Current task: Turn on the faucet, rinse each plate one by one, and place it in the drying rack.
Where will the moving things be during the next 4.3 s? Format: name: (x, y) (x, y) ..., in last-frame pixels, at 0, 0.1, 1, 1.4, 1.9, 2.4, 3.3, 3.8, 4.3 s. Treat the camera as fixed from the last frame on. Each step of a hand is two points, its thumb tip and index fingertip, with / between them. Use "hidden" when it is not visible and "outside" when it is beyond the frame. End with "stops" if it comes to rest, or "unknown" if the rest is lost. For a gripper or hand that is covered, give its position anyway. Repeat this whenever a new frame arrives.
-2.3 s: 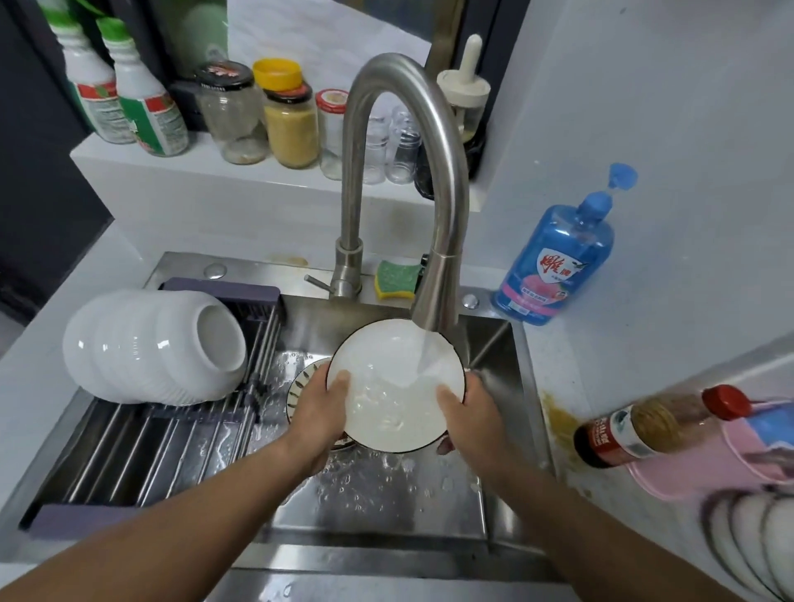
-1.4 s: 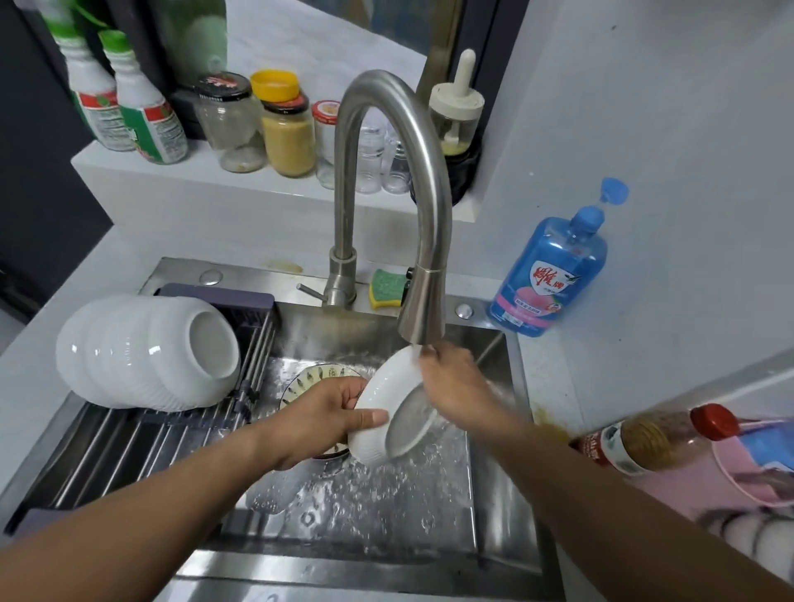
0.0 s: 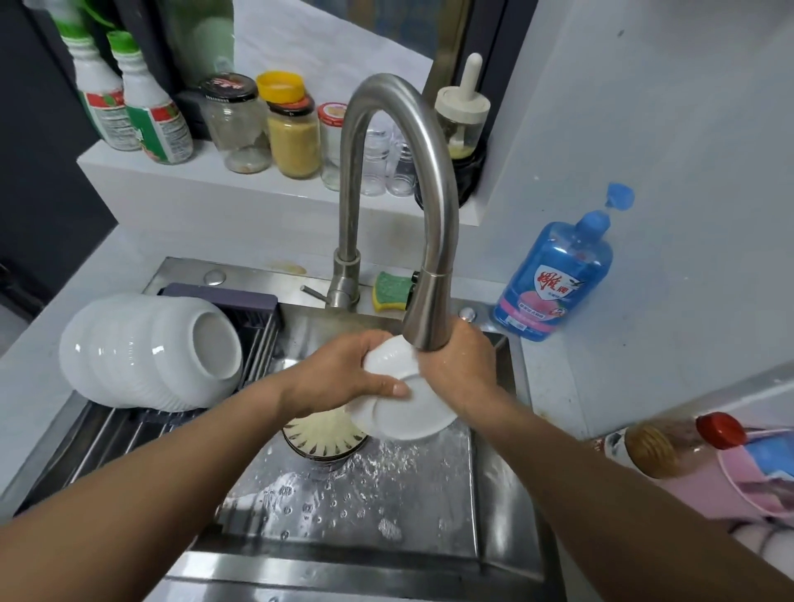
white ribbed plate with dark rim: (402, 391) (395, 399) (401, 399) (379, 385) (383, 365) (386, 375) (406, 418) (399, 402) (395, 413)
left hand: (407, 391)/(406, 361) (398, 396)/(392, 378) (392, 367)/(400, 365) (353, 363)/(363, 363) (362, 369)/(360, 364) (334, 343)/(357, 364) (374, 385)/(374, 394) (360, 399)/(372, 436) (346, 421)/(362, 369)
right hand: (412, 338)/(421, 342) (401, 335)/(414, 343) (394, 330)/(421, 314) (437, 332)/(427, 355) (442, 315)/(427, 343) (438, 341)/(424, 366) (458, 378)/(434, 400) (455, 357)/(438, 377) (441, 391)/(428, 397)

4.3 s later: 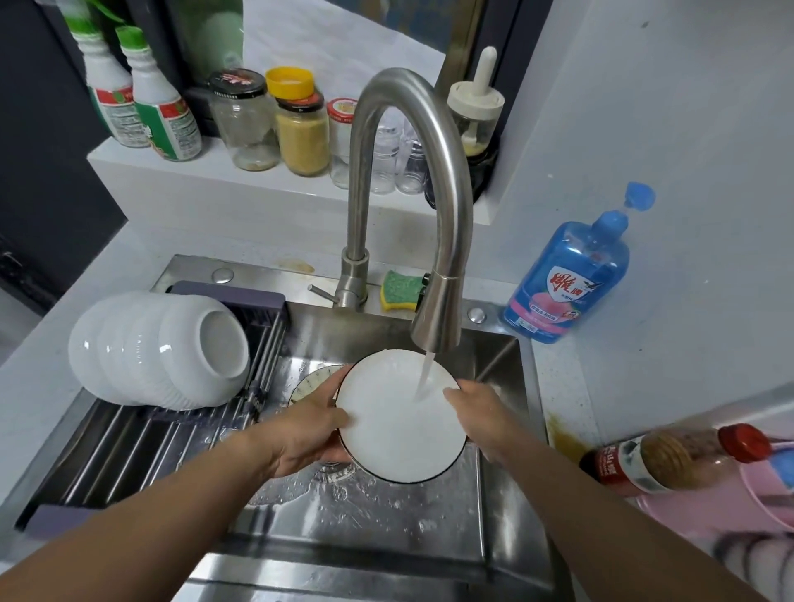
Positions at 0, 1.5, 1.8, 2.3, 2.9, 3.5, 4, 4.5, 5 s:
white ribbed plate with dark rim: (402, 416) (388, 403) (369, 389) (385, 411) (379, 407) (390, 396) (398, 401) (308, 399) (236, 356)
left hand: (353, 424)/(370, 371) (333, 375)/(337, 362) (338, 417)/(342, 387) (343, 361)/(364, 377) (338, 352)/(362, 374) (334, 341)/(364, 409) (343, 405)/(349, 380) (260, 423)/(259, 393) (199, 403)/(174, 389)
right hand: (449, 394)/(435, 399) (439, 384)/(423, 374) (401, 407)/(407, 388) (380, 381)/(386, 358) (410, 418)/(406, 398) (420, 399)/(416, 394) (440, 367)/(430, 358) (338, 402)/(348, 350) (273, 335)/(253, 301)

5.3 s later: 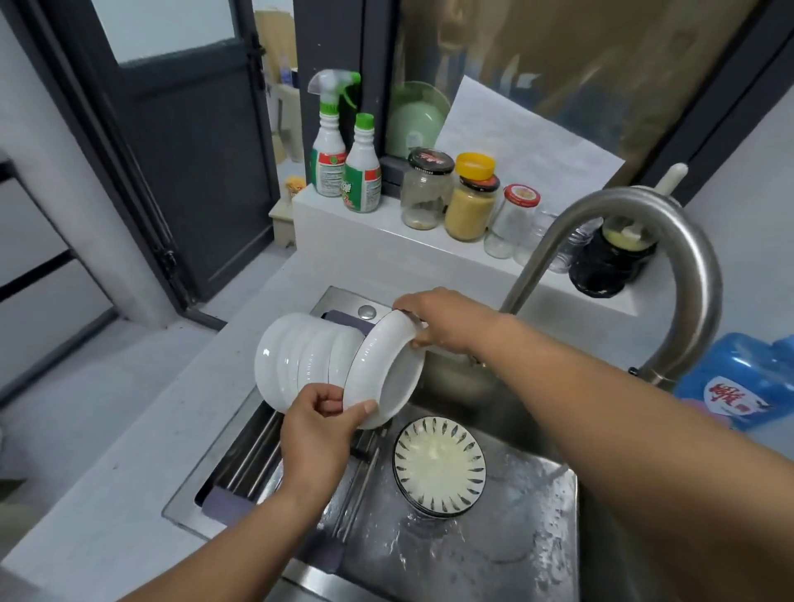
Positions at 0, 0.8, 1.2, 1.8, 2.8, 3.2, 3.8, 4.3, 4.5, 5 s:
white ribbed plate with dark rim: (383, 370) (364, 382) stops
white plate with blue petal pattern: (439, 464) (439, 464) (439, 464) (439, 464) (443, 464) (441, 465) (487, 480) (537, 484) (547, 484) (567, 490)
left hand: (373, 403)/(347, 397) (358, 395)/(330, 405) (359, 396)/(325, 399) (431, 429)/(429, 421) (412, 488)/(397, 470) (408, 490)/(397, 474) (446, 501)/(441, 471) (492, 499)/(484, 475) (508, 491)/(504, 458) (538, 506)/(536, 506)
right hand: (415, 344)/(400, 323) (387, 353)/(368, 341) (384, 348)/(362, 336) (446, 401)/(442, 375) (472, 488)/(484, 491) (469, 496)/(480, 492) (519, 524)/(525, 510) (587, 504)/(578, 502) (595, 502)/(581, 491) (613, 464)/(603, 486)

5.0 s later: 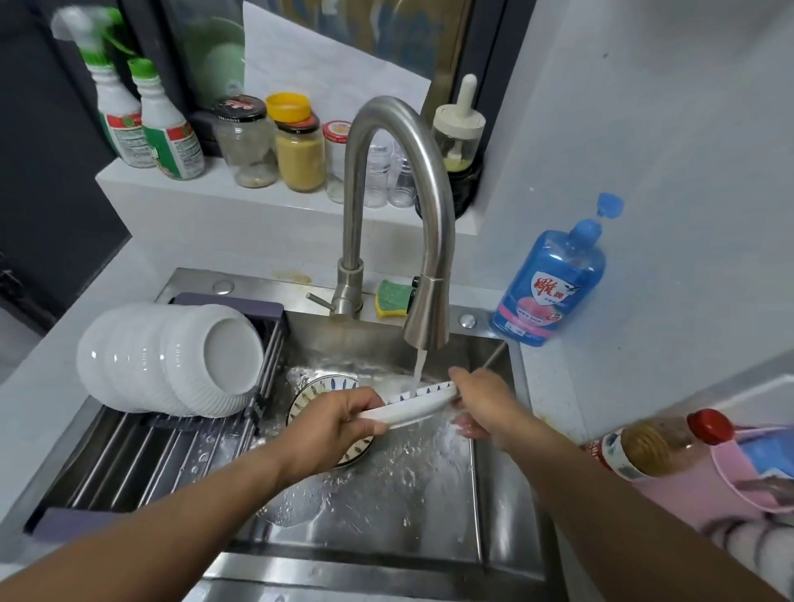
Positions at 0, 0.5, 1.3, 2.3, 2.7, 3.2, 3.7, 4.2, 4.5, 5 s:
white plate with blue petal pattern: (408, 405) (394, 420) (413, 395) (399, 404) (391, 382) (405, 426) (401, 403) (398, 432) (392, 386) (391, 385)
left hand: (384, 426)/(381, 427) (394, 400)/(389, 401) (411, 366)/(376, 332) (369, 367)/(382, 374) (379, 381)/(386, 366) (399, 435)/(413, 404) (389, 442)/(395, 403) (389, 437)/(398, 408) (366, 407)/(377, 379) (358, 377)/(386, 429)
right hand: (456, 370)/(452, 392) (386, 359)/(386, 354) (456, 333)/(449, 363) (411, 355)/(423, 353) (438, 350)/(422, 368) (393, 349)/(403, 369) (433, 347)/(426, 360) (364, 351)/(367, 359) (423, 337)/(417, 356) (447, 343)/(427, 358)

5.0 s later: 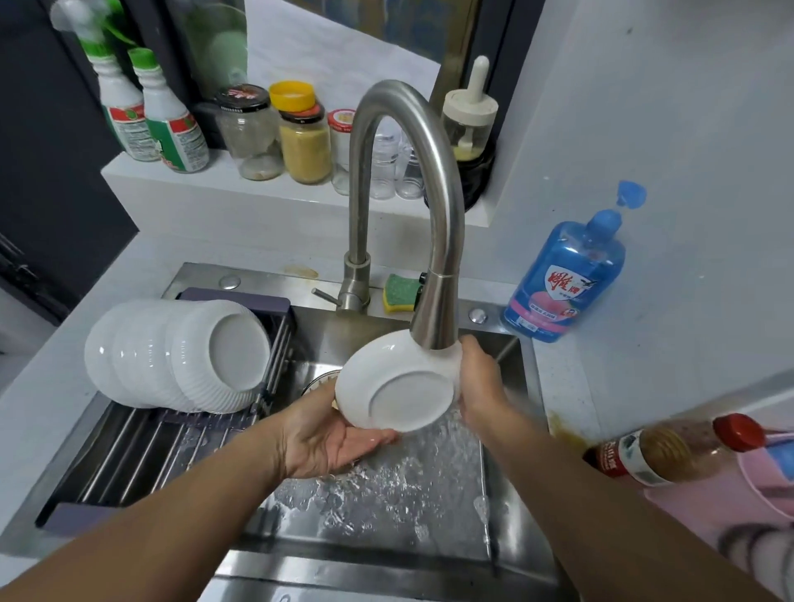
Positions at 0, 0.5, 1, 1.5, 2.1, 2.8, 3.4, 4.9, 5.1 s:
white plate with blue petal pattern: (398, 382) (401, 423) (406, 411) (412, 391) (393, 407) (397, 392) (401, 406) (208, 354) (180, 379)
left hand: (364, 375)/(393, 427) (363, 432)/(370, 404) (370, 401)/(375, 398) (351, 373)/(395, 398) (359, 356)/(369, 376) (363, 421)/(373, 388) (390, 420)/(364, 353) (142, 398)/(132, 373) (108, 411)/(95, 383)
right hand: (457, 340)/(435, 355) (443, 402)/(438, 383) (448, 371)/(453, 356) (363, 435)/(350, 396) (441, 398)/(443, 369) (442, 389)/(438, 390) (448, 412)/(436, 419) (249, 356)/(270, 336) (210, 381)/(245, 370)

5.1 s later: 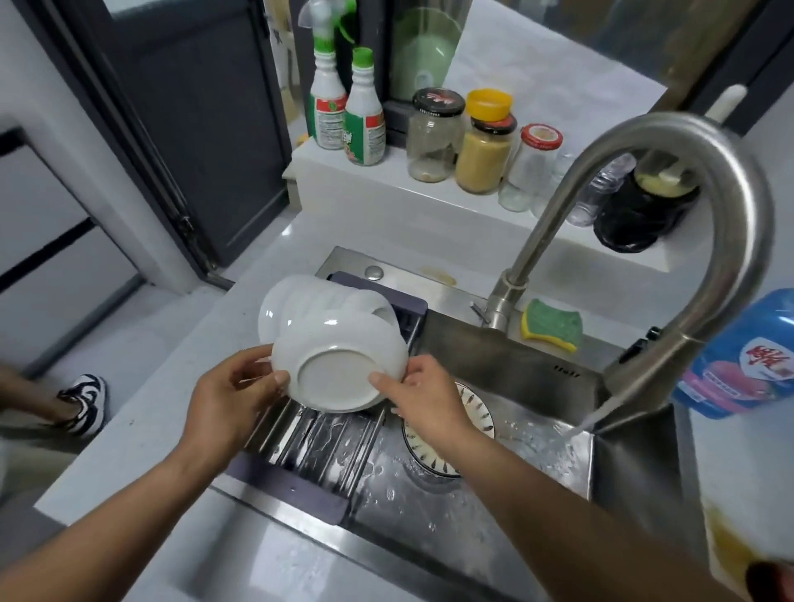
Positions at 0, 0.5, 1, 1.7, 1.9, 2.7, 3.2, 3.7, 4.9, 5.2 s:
white plate with blue petal pattern: (339, 361) (328, 384) stops
white plate with blue petal pattern: (462, 423) (462, 423) (462, 423) (462, 423) (462, 423) (451, 427) (478, 445) (489, 451) (512, 444) (529, 458)
left hand: (284, 377)/(280, 349) (296, 383)/(289, 362) (293, 384)/(289, 372) (433, 423)/(428, 416) (427, 433)/(421, 430) (413, 451)/(410, 414) (440, 473)/(441, 436) (442, 454)/(444, 453) (459, 452)/(469, 425) (478, 426)/(483, 426)
right hand: (371, 372)/(397, 368) (351, 396)/(378, 402) (350, 401)/(379, 389) (448, 427)/(445, 424) (479, 444)/(473, 446) (480, 468)/(485, 464) (502, 482)/(509, 485) (524, 487)/(530, 478) (546, 450)/(538, 444) (570, 459)/(559, 472)

